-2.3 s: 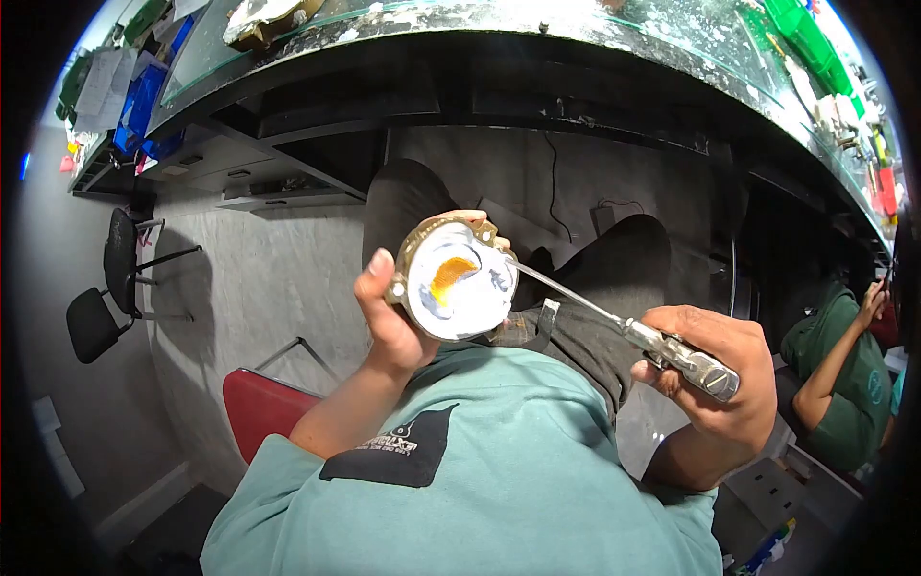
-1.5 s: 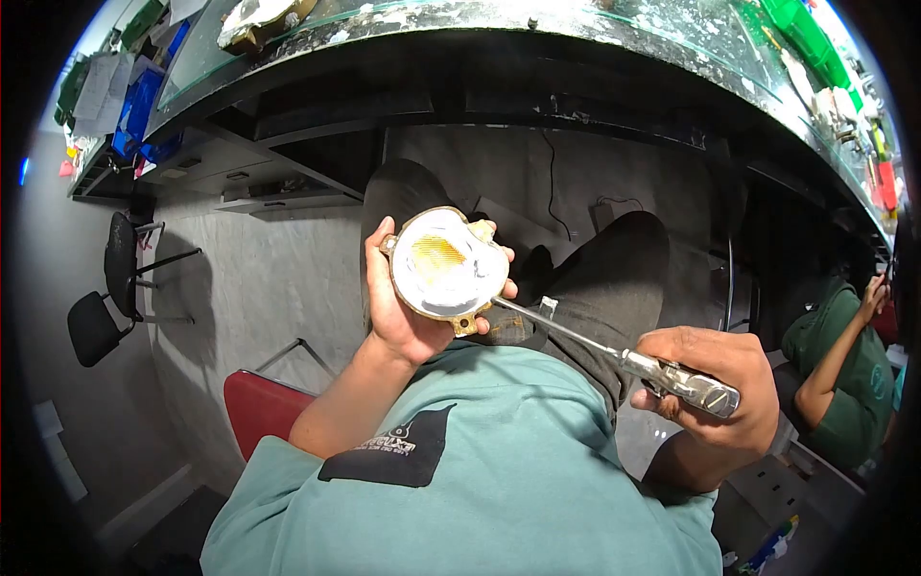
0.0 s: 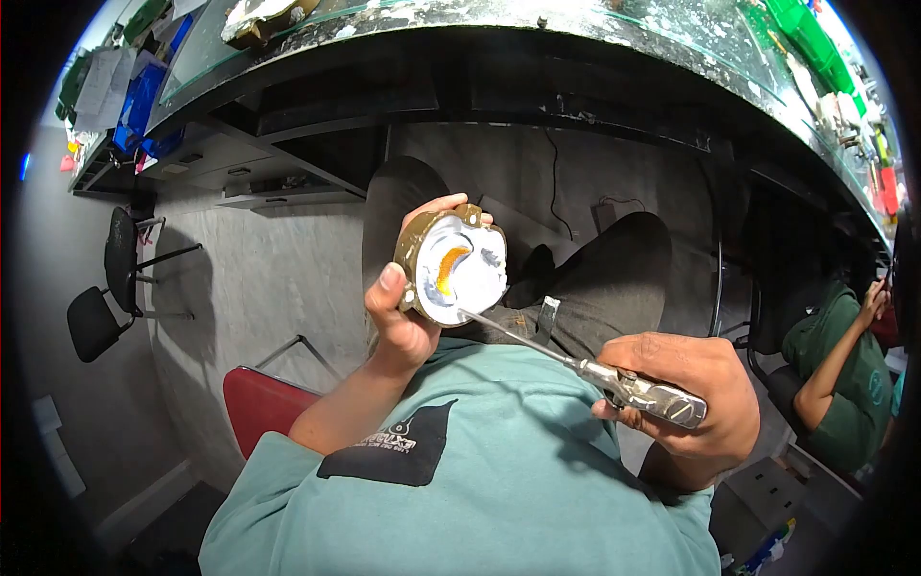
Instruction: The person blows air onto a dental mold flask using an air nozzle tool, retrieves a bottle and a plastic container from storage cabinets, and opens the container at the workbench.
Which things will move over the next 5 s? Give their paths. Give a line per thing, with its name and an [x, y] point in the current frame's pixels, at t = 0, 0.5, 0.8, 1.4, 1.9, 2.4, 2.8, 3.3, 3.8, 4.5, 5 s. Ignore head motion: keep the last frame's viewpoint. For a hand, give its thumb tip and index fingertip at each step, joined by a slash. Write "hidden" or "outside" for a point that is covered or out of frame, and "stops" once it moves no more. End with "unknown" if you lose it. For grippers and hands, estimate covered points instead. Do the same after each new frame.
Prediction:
brass dental flask half with plaster mold: [452, 266] [454, 274] [458, 288] [460, 283] [466, 276] stops
metal air nozzle gun: [627, 386] [625, 388] [624, 377] [617, 377] [617, 382] [622, 368] [652, 351] [653, 366] [637, 344] [630, 358] [626, 359]
left hand: [384, 262]/[458, 201] [420, 319]/[463, 202] [400, 330]/[482, 219] [370, 287]/[482, 218] [375, 247]/[487, 215] [398, 255]/[477, 206] [416, 274]/[480, 206] [414, 273]/[481, 206] [384, 219]/[494, 216] [378, 221]/[498, 223] [373, 232]/[487, 215]
right hand: [605, 419]/[607, 374] [606, 414]/[597, 372] [611, 407]/[592, 362] [608, 412]/[588, 357] [599, 419]/[588, 366] [585, 407]/[595, 354] [614, 387]/[623, 333] [627, 401]/[627, 350] [607, 380]/[606, 330] [606, 399]/[604, 346] [604, 398]/[602, 349]

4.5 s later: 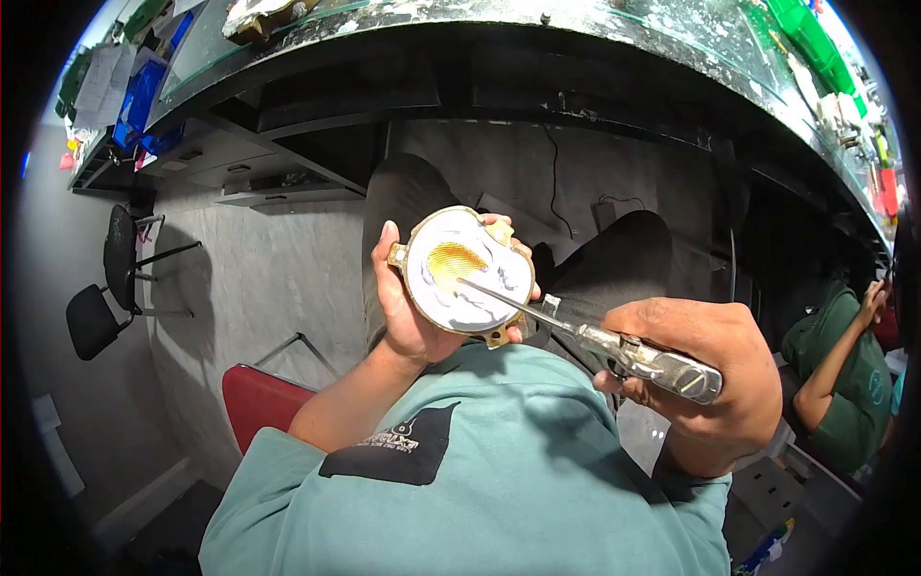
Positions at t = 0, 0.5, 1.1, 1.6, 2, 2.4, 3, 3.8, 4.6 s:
brass dental flask half with plaster mold: [465, 271] [466, 268] [469, 270] [466, 272] [462, 268] [375, 210] outside outside outside
metal air nozzle gun: [633, 354] [629, 355] [641, 346] [656, 343] [650, 390] [770, 258] [721, 138] hidden hidden
left hand: [380, 217]/[501, 220] [375, 228]/[490, 212] [414, 268]/[481, 208] [401, 263]/[478, 208] [391, 259]/[470, 204] [219, 238]/[366, 105] outside outside [177, 153]/[188, 149]
right hand: [609, 395]/[608, 342] [607, 394]/[606, 345] [612, 376]/[619, 330] [627, 375]/[632, 331] [626, 416]/[629, 371] [752, 249]/[745, 229] [711, 117]/[719, 116] [624, 222]/[636, 216] [643, 204]/[649, 202]

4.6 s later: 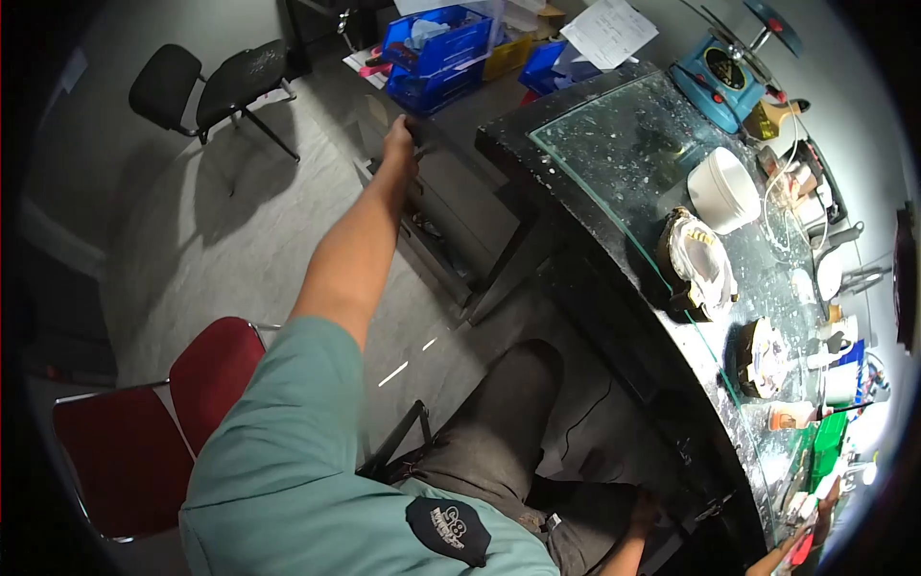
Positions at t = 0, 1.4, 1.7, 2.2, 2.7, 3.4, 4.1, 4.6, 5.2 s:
small pale pink bottle: hidden hidden [273, 203] [285, 160] [360, 214] [761, 498] [804, 446] [807, 453] [807, 453]
gray drawer: [439, 194] [345, 218] stops
black metal articulator frame: hidden [389, 232] [389, 232] [389, 232] [389, 232] [389, 232] [389, 232] [389, 232] [392, 194]
left hand: [404, 117]/[412, 124] [316, 162]/[315, 158] [296, 189]/[285, 189] [284, 137]/[299, 148] [344, 197]/[379, 200] [358, 272]/[328, 246] [308, 241]/[305, 226] [311, 256]/[280, 235] [341, 124]/[351, 127]
right hand: [640, 488]/[642, 487] [638, 484]/[637, 480] [640, 484]/[639, 479] [641, 483]/[638, 475] [607, 462]/[620, 445] [761, 506]/[778, 471] [799, 446]/[807, 442] [772, 493]/[795, 498] [555, 485]/[560, 472]

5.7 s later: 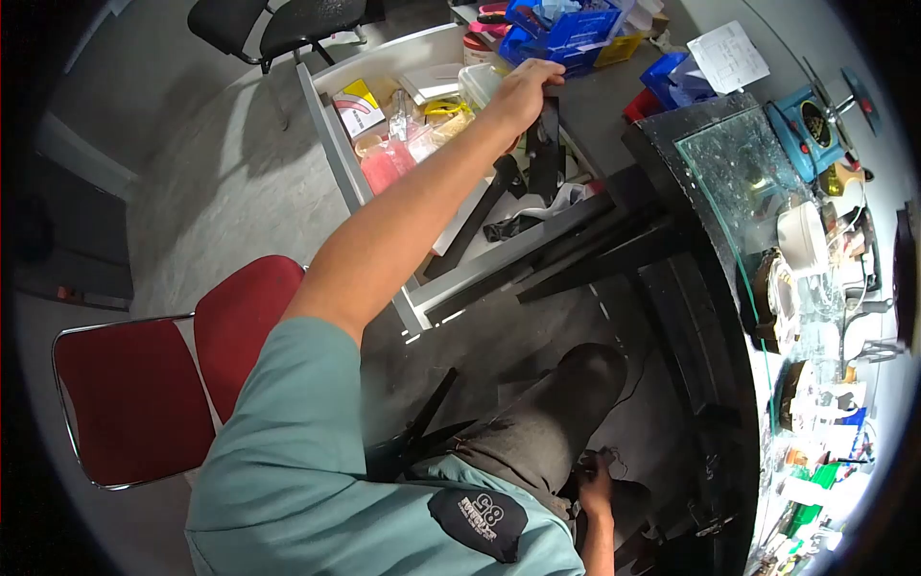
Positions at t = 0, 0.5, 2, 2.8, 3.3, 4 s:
gray drawer: [446, 166] [446, 166] [446, 166] [461, 153] [518, 143] hidden
black metal articulator frame: [541, 151] [503, 179] [629, 299] [629, 299] hidden hidden
small white mixing cup: hidden hidden [529, 377] [778, 527] stops
left hand: [549, 64]/[562, 74] [472, 133]/[495, 127] [470, 386]/[487, 356] [370, 272]/[411, 270] [527, 304]/[517, 292] [583, 414]/[586, 382]
right hand: [580, 471]/[590, 454] [500, 220]/[548, 166] [518, 437]/[539, 419] [780, 522]/[793, 523] [684, 540]/[705, 544] [659, 497]/[664, 495]

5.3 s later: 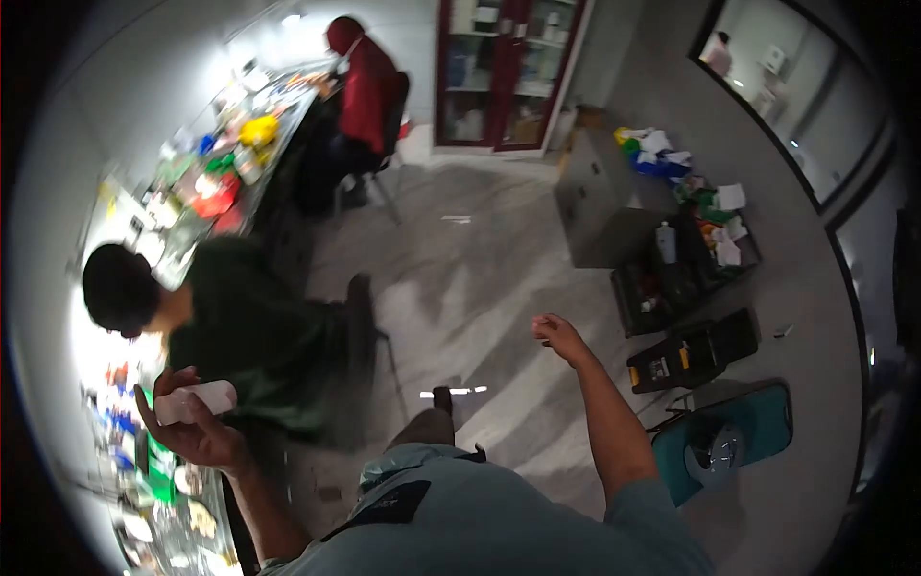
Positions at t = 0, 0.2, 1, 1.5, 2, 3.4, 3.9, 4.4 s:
small pale pink bottle: [196, 402] [387, 209] [519, 120] [509, 51] hidden hidden hidden [480, 81]
maroon glass cabinet door with latch: [540, 72] [540, 72] [540, 72] [540, 72] [540, 72] [573, 41] [569, 69] [544, 121]
maroon glass cabinet door: [469, 72] [469, 72] [469, 72] [469, 72] [469, 72] [474, 53] [412, 43] [451, 94]
left hand: [183, 395]/[141, 381] [370, 186]/[355, 160] [526, 111]/[525, 116] [509, 37]/[512, 46] [503, 44]/[500, 46] [497, 47]/[496, 41] [459, 44]/[447, 45] [475, 69]/[470, 71]
right hand: [536, 325]/[534, 325] [604, 328]/[600, 329] [628, 184]/[629, 189] [564, 60]/[563, 63] [495, 38]/[491, 42] [560, 51]/[569, 50] [564, 53]/[566, 54] [565, 82]/[566, 84]

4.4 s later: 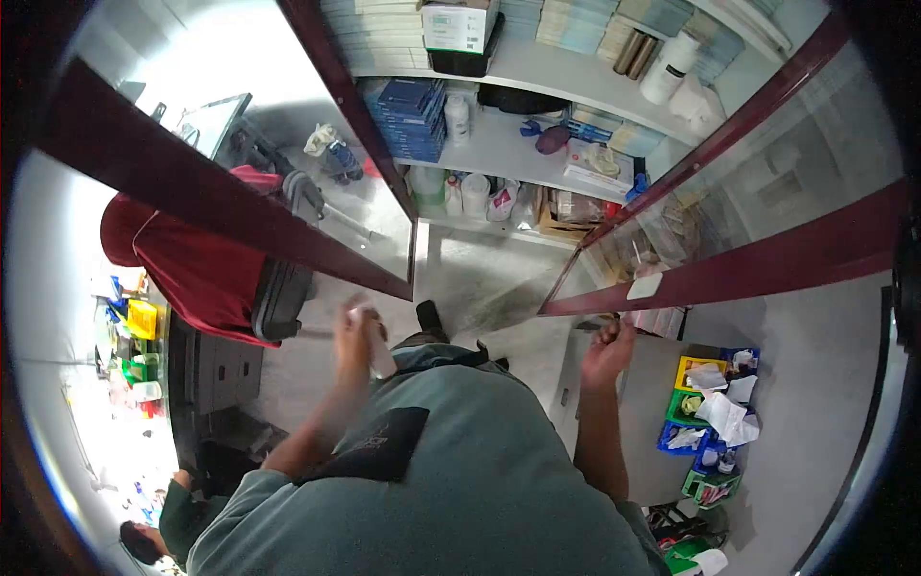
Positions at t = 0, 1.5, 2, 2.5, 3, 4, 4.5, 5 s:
small pale pink bottle: [374, 343] [498, 251] [496, 273] [503, 283] [490, 273] [525, 313] [539, 329] [535, 332]
translucent lidded plastic container: hidden hidden hidden hidden hidden [485, 271] [504, 298] [506, 300]
left hand: [364, 309]/[362, 295] [464, 187]/[465, 186] [451, 123]/[455, 124] [452, 123]/[455, 123] [451, 126]/[453, 124] [467, 275]/[470, 278] [479, 310]/[487, 303] [505, 288]/[511, 272]
right hand: [622, 319]/[626, 309] [495, 246]/[499, 244] [490, 272]/[496, 270] [496, 283]/[503, 280] [483, 275]/[489, 270] [508, 288]/[514, 284] [532, 329]/[536, 323] [526, 331]/[544, 330]

